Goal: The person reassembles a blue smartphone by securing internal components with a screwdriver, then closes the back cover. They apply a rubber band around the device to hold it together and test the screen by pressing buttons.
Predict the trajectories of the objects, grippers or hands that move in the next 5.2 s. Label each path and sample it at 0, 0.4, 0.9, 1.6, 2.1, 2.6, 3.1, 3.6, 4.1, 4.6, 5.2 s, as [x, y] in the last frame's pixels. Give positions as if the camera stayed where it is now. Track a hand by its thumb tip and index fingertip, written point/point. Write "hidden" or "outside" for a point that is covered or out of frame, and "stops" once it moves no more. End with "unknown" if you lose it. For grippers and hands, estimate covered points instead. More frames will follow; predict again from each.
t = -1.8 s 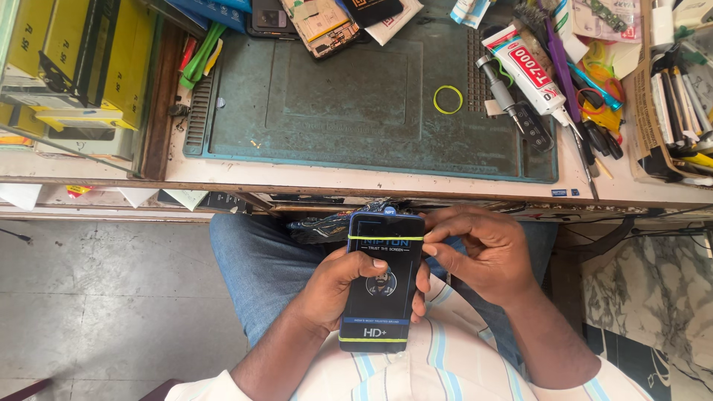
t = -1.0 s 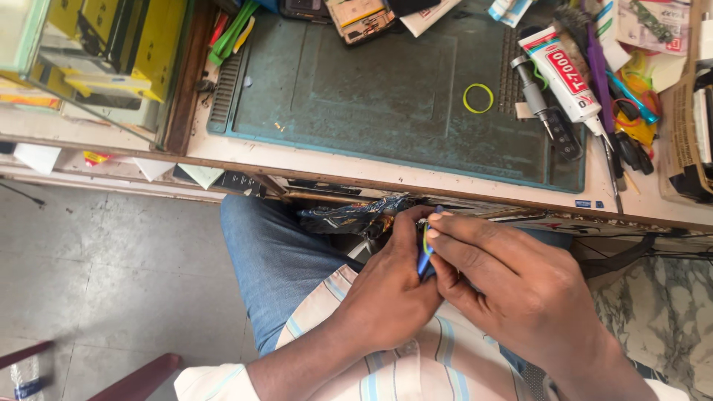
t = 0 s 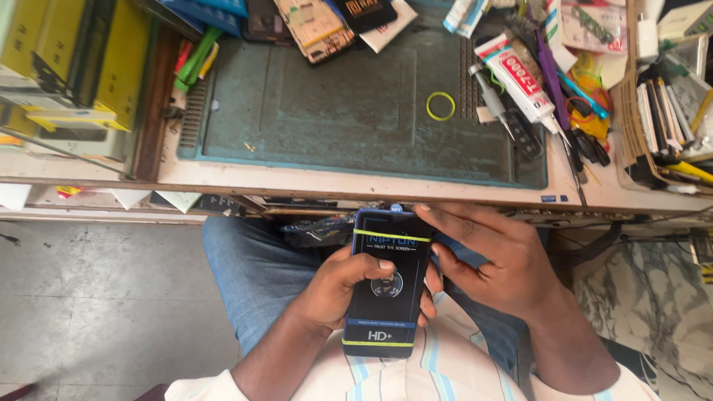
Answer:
blue smartphone: [387, 283] [389, 289] [390, 289] [388, 286] [368, 246] [380, 314] [379, 285] [367, 269] [352, 255] [400, 232] [360, 232]
green rubber band: [501, 78] [501, 78] [501, 78] [501, 78] [501, 78] [501, 78] [504, 86] [494, 134] [415, 212] [482, 214] [400, 252]
left hand: [382, 267]/[424, 263] [388, 269]/[427, 259] [389, 271]/[428, 259] [388, 269]/[427, 257] [374, 250]/[387, 185] [379, 277]/[428, 281] [400, 298]/[412, 261] [387, 291]/[410, 246] [352, 272]/[409, 223] [398, 272]/[401, 234] [368, 265]/[394, 229]
right hand: [439, 247]/[427, 207] [439, 246]/[429, 215] [441, 247]/[430, 214] [438, 252]/[439, 236] [426, 279]/[408, 248] [456, 292]/[436, 272] [516, 98]/[516, 81] [510, 136]/[512, 126] [439, 210]/[439, 196] [525, 239]/[463, 151] [467, 274]/[471, 267]

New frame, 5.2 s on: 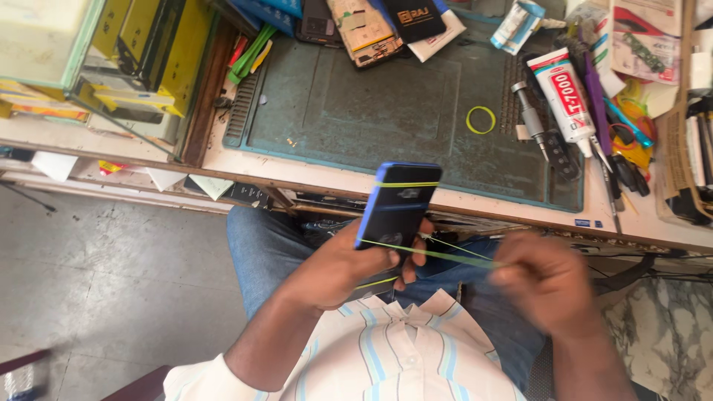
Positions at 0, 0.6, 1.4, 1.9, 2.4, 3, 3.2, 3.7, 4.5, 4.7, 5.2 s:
blue smartphone: [392, 228] [433, 263] [432, 261] [419, 259] [390, 262] [440, 288] [434, 292] [401, 239] [407, 264] [407, 260] [408, 269]
green rubber band: [429, 252] [529, 228] [419, 265] [418, 270] [438, 269] [477, 248] [448, 275] [409, 249] [413, 262] [412, 255] [421, 267]
left hand: [399, 260]/[426, 229] [406, 287]/[429, 226] [416, 289]/[417, 236] [413, 289]/[421, 242] [403, 295]/[434, 257] [416, 317]/[440, 262] [405, 309]/[424, 255] [405, 271]/[420, 218] [405, 283]/[446, 277] [404, 277]/[446, 273] [397, 236]/[447, 276]
right hand: [495, 281]/[497, 274] [646, 284]/[502, 206] [434, 321]/[426, 301] [431, 314]/[424, 287] [707, 277]/[578, 291] [599, 270]/[492, 221] [499, 361]/[457, 264] [444, 285]/[429, 257] [453, 277]/[466, 264] [454, 271]/[470, 260] [455, 285]/[456, 224]

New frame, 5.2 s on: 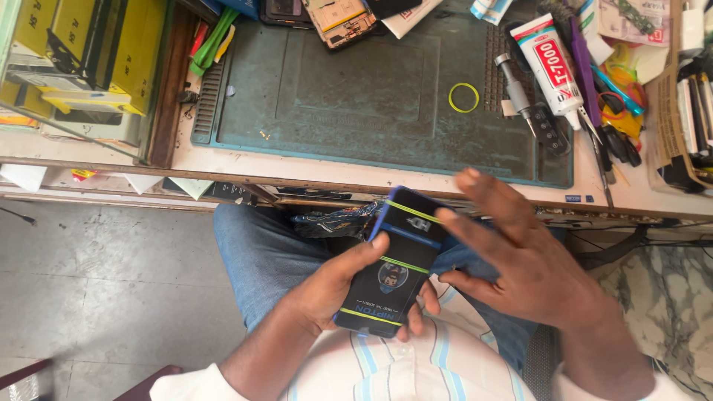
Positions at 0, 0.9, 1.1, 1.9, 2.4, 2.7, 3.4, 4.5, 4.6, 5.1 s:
blue smartphone: [392, 265] [402, 287] [402, 287] [417, 244] [410, 244] [411, 244] [455, 193] outside outside outside
green rubber band: [402, 265] [430, 285] [429, 286] [430, 253] [425, 252] [424, 252] [465, 209] outside outside outside
left hand: [379, 232]/[433, 270] [380, 213]/[430, 269] [383, 209]/[432, 276] [365, 185]/[390, 223] [357, 182]/[391, 213] [364, 183]/[389, 202] [423, 244]/[427, 141] [386, 123]/[368, 94] [388, 122]/[371, 94] [388, 135]/[372, 96]
right hand: [441, 280]/[437, 217] [439, 305]/[416, 252] [438, 309]/[416, 253] [414, 285]/[438, 206] [406, 287]/[438, 203] [403, 286]/[440, 206] [429, 252]/[473, 160] outside outside outside

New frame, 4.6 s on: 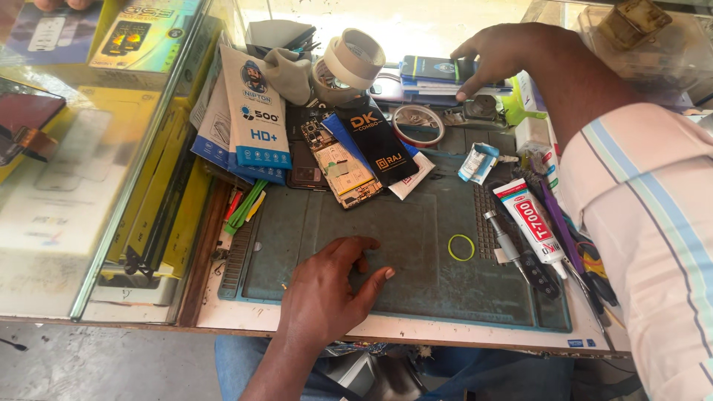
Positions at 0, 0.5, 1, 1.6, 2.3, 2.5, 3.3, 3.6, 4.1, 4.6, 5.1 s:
black keypad phone: hidden [550, 55] [550, 55] [550, 55] [552, 62] [552, 64] [462, 35] [454, 42] [456, 54] stops
right hand: [463, 103]/[456, 56] [460, 97]/[479, 62] [458, 101]/[497, 81] [461, 97]/[489, 87] [475, 76]/[489, 58] [524, 42]/[555, 11] [486, 49]/[488, 30] [471, 53]/[472, 40] [463, 75]/[468, 55] [597, 246]/[603, 232] [484, 292]/[490, 278]

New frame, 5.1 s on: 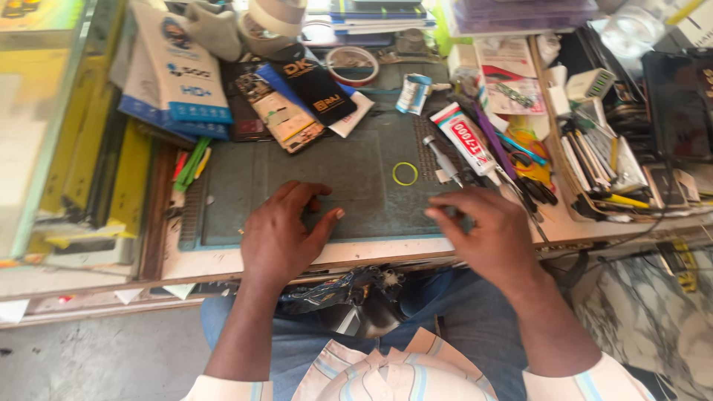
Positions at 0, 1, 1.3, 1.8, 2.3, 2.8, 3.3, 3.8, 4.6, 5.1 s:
left hand: [337, 213]/[325, 194] [296, 182]/[289, 176] [255, 155]/[253, 144] [246, 125]/[250, 124] [252, 120]/[250, 118] [243, 115]/[249, 111] [247, 107]/[259, 115] [248, 110]/[259, 116] stops
right hand: [430, 214]/[435, 200] [325, 126]/[335, 114] [287, 124]/[282, 102] [292, 158]/[280, 118] [279, 151]/[274, 115] [287, 151]/[283, 118] [289, 154]/[284, 117] [289, 155]/[283, 119] [288, 154]/[279, 121] [287, 156]/[279, 123]

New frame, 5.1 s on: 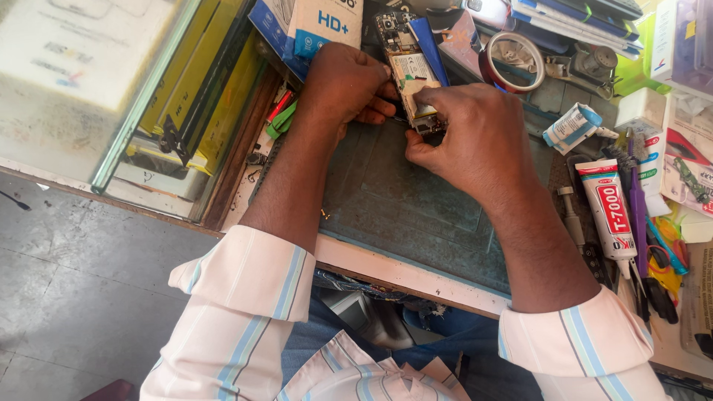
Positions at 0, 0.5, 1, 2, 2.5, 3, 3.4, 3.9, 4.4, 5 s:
left hand: [385, 68]/[388, 79] [392, 65]/[388, 83] [386, 67]/[389, 74] [377, 71]/[389, 73] [377, 71]/[389, 76] [383, 73]/[389, 79] [388, 71]/[391, 81] [385, 72]/[391, 82] [405, 52]/[403, 65] outside
right hand: [410, 143]/[423, 102] [411, 138]/[419, 101] [406, 140]/[415, 100] [406, 134]/[411, 99] [400, 133]/[402, 98] [408, 136]/[414, 102] [408, 138]/[416, 103] [428, 122]/[438, 90] [537, 80]/[542, 73] [539, 64]/[542, 45]

